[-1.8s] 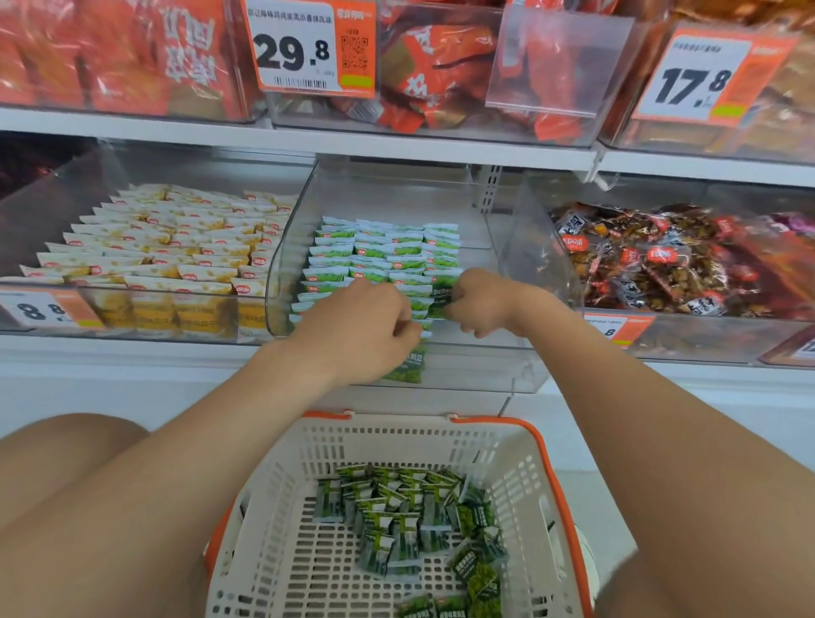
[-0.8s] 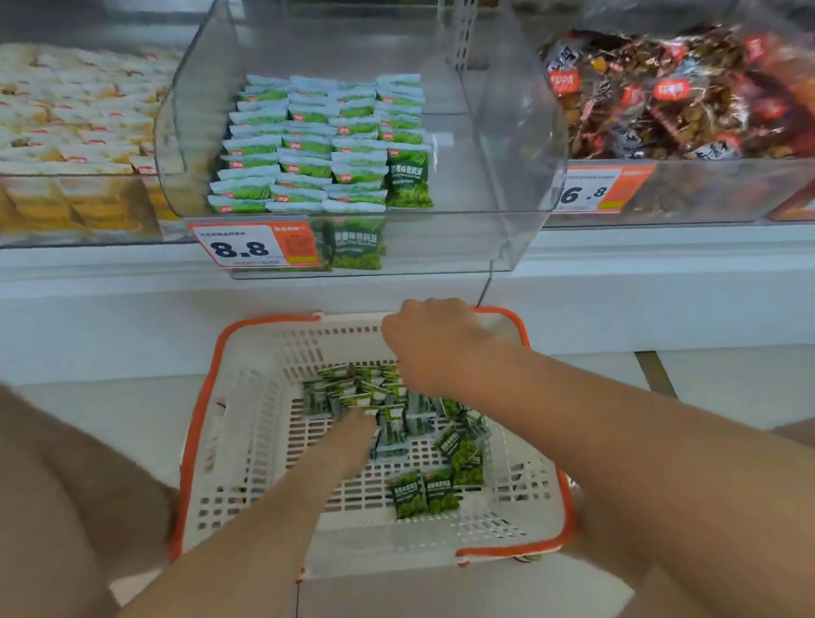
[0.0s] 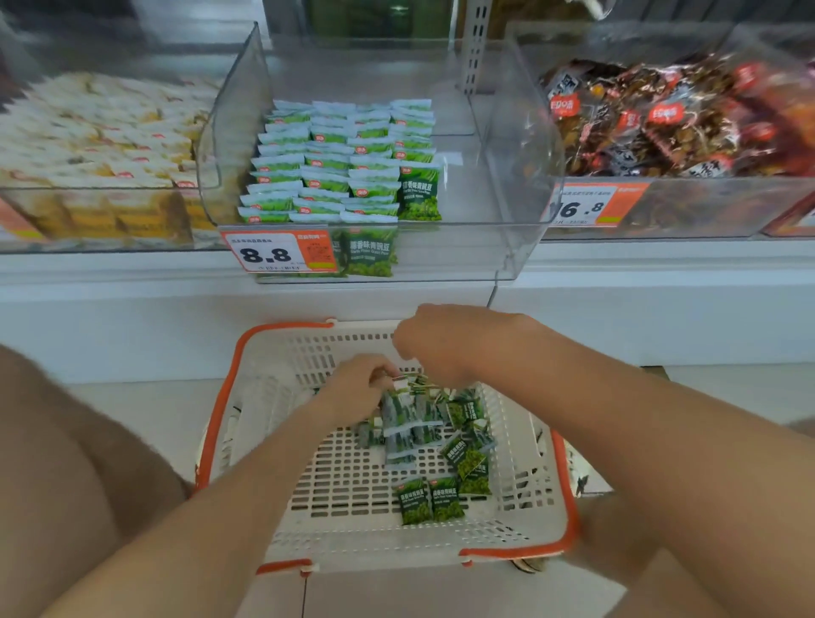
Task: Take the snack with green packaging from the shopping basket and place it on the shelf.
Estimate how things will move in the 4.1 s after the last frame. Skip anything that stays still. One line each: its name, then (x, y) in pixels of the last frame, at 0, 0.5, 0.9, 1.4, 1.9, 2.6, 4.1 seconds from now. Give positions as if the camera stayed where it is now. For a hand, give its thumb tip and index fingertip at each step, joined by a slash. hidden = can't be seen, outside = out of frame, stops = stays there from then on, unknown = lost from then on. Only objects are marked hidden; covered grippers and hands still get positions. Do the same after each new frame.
small green snack packet: (388, 381) (414, 252) (427, 191) (427, 186) (423, 187) (416, 186) (418, 170)
small green snack packet: hidden hidden hidden (359, 423) (359, 423) (359, 423) (375, 426)
left hand: (386, 376)/(399, 378) (380, 270)/(410, 277) (406, 215)/(400, 215) (370, 187)/(367, 169) (371, 189)/(373, 172) (369, 187)/(361, 179) (373, 459)/(378, 446)
right hand: (437, 350)/(417, 351) (396, 267)/(414, 251) (412, 193)/(420, 183) (422, 181)/(462, 172) (409, 191)/(444, 164) (421, 199)/(438, 205) (421, 375)/(412, 369)

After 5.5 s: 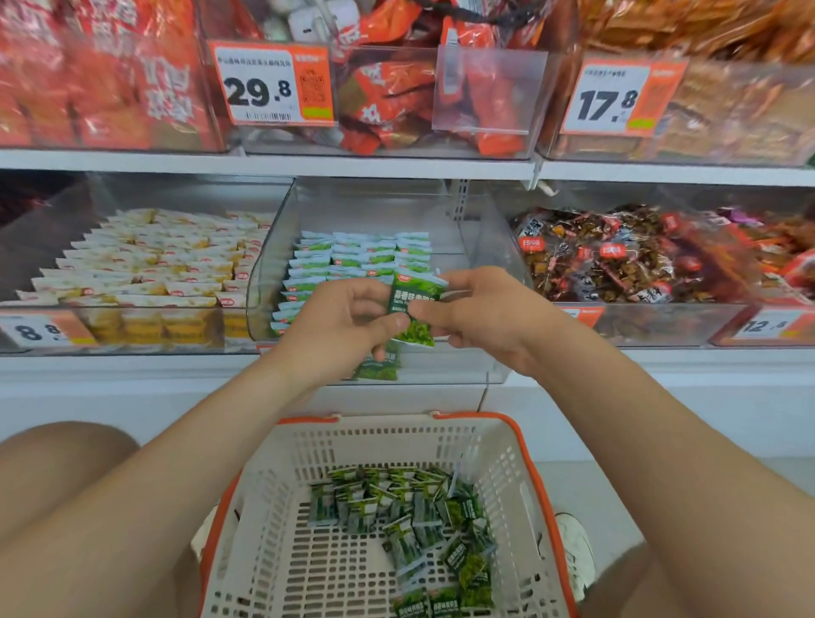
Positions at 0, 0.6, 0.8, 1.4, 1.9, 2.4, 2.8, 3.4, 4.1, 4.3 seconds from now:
small green snack packet: hidden hidden hidden (362, 512) (362, 512) (363, 506) (379, 478) (435, 376) (429, 316) (416, 323)
left hand: (408, 316)/(404, 305) (380, 316)/(383, 297) (382, 316)/(384, 298) (402, 317)/(379, 333) (350, 470)/(345, 480) (362, 522)/(359, 515) (376, 473)/(384, 471) (411, 373)/(423, 387) (385, 323)/(380, 307) (387, 325)/(385, 317)
right hand: (409, 307)/(417, 300) (413, 318)/(434, 307) (407, 317)/(430, 301) (445, 289)/(438, 299) (414, 451)/(413, 452) (419, 467)/(411, 462) (441, 455)/(434, 450) (425, 374)/(446, 367) (439, 315)/(450, 291) (415, 333)/(432, 310)

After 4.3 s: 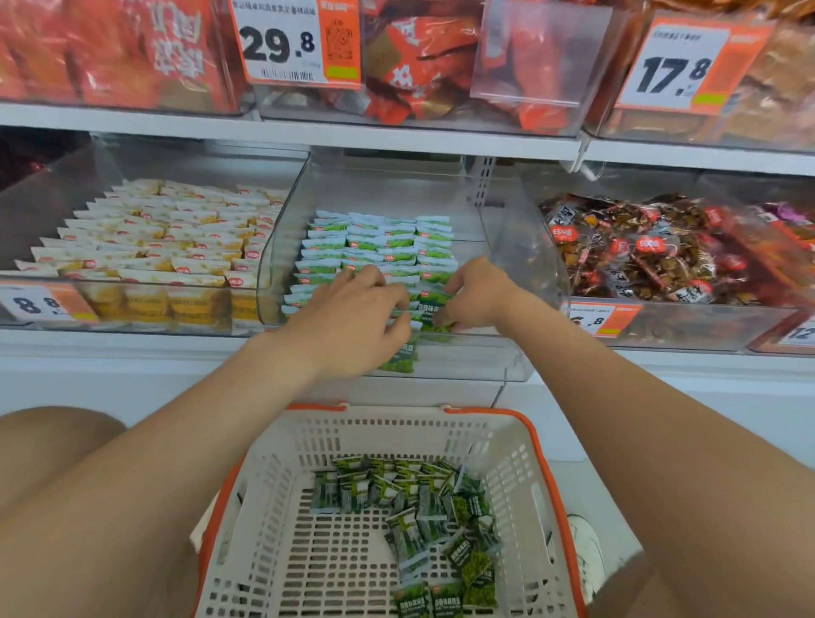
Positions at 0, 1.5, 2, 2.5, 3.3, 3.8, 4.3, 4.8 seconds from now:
small green snack packet: (354, 492) hidden (359, 473) (403, 458) (459, 308) (474, 264) (437, 312) (437, 320)
left hand: (408, 314)/(404, 305) (337, 486)/(335, 489) (347, 496)/(355, 499) (391, 431)/(395, 433) (450, 327)/(456, 314) (404, 299)/(407, 287) (392, 310)/(399, 300) (393, 304)/(398, 303)
right hand: (435, 324)/(453, 300) (423, 424)/(419, 425) (419, 433)/(417, 434) (441, 455)/(419, 433) (447, 305)/(464, 276) (473, 259)/(483, 241) (442, 323)/(458, 314) (463, 316)/(480, 302)

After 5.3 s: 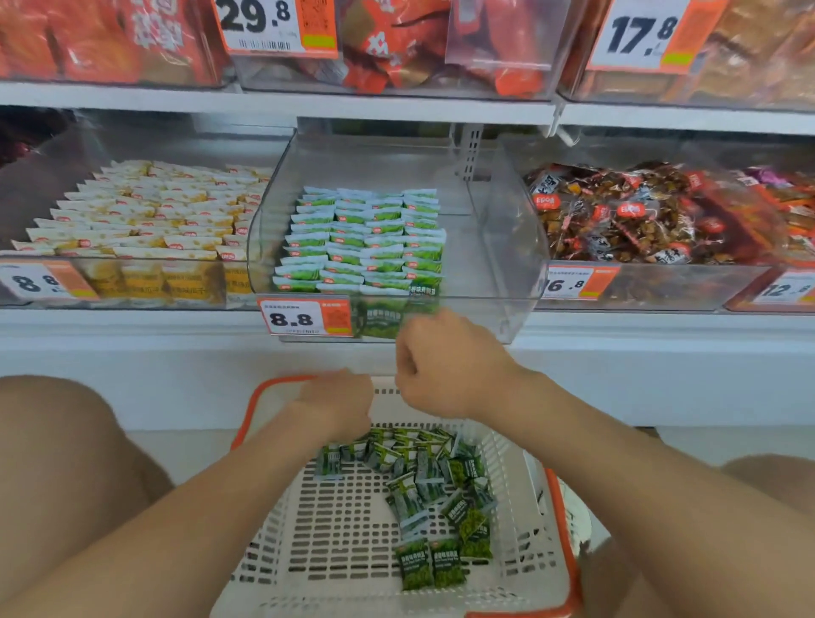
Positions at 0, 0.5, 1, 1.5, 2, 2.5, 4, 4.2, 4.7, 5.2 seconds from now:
small green snack packet: (354, 449) (356, 441) (358, 436) (403, 399) (431, 295) (438, 279) (422, 297) stops
small green snack packet: (329, 461) (329, 461) (329, 461) (329, 461) (329, 461) (329, 461) hidden (330, 455) (348, 461) (400, 395)
left hand: (361, 410)/(354, 415) (338, 453)/(343, 446) (344, 433)/(347, 437) (384, 392)/(406, 398) (426, 309)/(428, 315) (379, 295)/(392, 285) (325, 471)/(336, 455) (327, 492)/(347, 461) (346, 471)/(349, 463) (413, 404)/(414, 385)
right hand: (408, 368)/(411, 370) (406, 392)/(405, 389) (418, 405)/(414, 407) (408, 418)/(410, 383) (432, 278)/(430, 263) (442, 275)/(440, 260) (402, 415)/(395, 415) (395, 428)/(397, 427) (406, 413)/(401, 411) (409, 391)/(416, 364)

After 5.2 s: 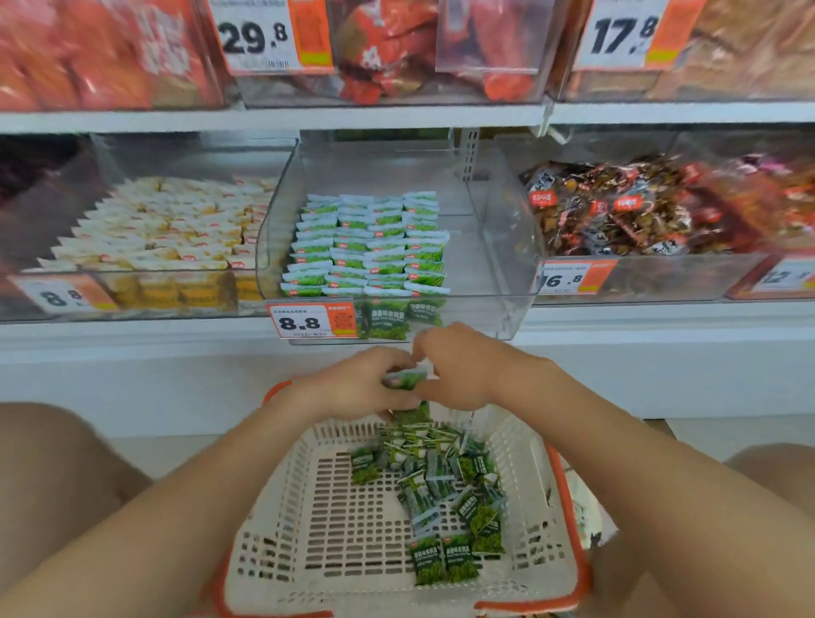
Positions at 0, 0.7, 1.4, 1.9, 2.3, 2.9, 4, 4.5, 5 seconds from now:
small green snack packet: (406, 390) (439, 268) (444, 314) (428, 317) stops
small green snack packet: (365, 465) (365, 465) (365, 465) (365, 465) (365, 465) (371, 463) (387, 454) (420, 371) (436, 284)
left hand: (419, 398)/(420, 380) (422, 307)/(401, 257) (395, 315)/(397, 288) (389, 311)/(392, 288) (397, 316)/(385, 311) (355, 461)/(358, 466) (385, 433)/(379, 441) (415, 368)/(436, 377) (418, 292)/(433, 286)
right hand: (414, 386)/(420, 360) (441, 256)/(442, 248) (437, 291)/(459, 282) (437, 277)/(451, 281) (449, 252)/(442, 262) (429, 424)/(419, 419) (433, 401)/(432, 407) (420, 392)/(422, 359) (435, 277)/(439, 281)

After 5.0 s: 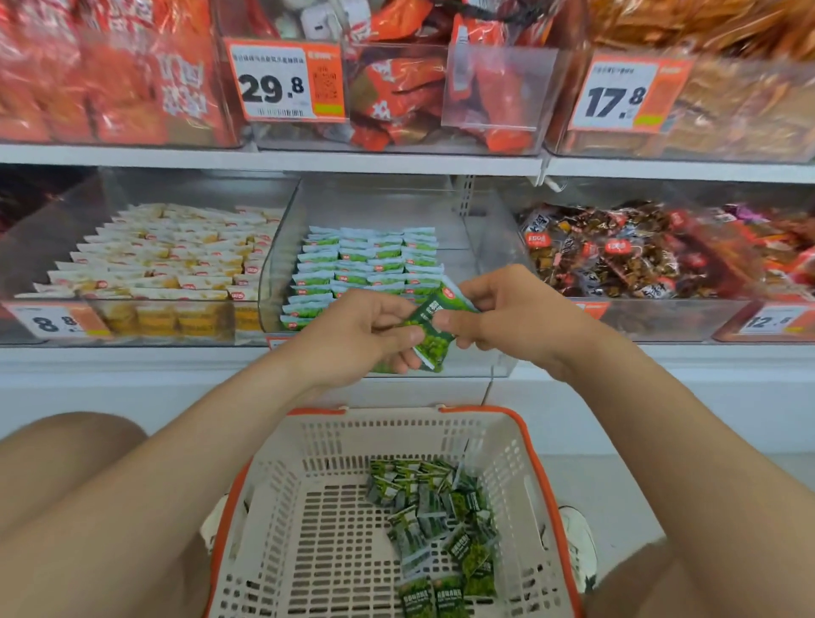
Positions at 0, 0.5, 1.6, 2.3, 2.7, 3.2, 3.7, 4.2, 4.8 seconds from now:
left hand: (419, 333)/(435, 327) (403, 324)/(419, 337) (409, 300)/(418, 295) (425, 311)/(427, 310) (386, 293)/(382, 263) (382, 297)/(384, 262) (386, 298)/(386, 263) (383, 292)/(372, 260) (418, 298)/(399, 308)
right hand: (436, 319)/(440, 322) (432, 322)/(433, 304) (453, 309)/(457, 310) (453, 290)/(463, 294) (424, 284)/(423, 307) (405, 252)/(408, 258) (414, 230)/(414, 242) (398, 290)/(416, 290) (454, 281)/(469, 305)

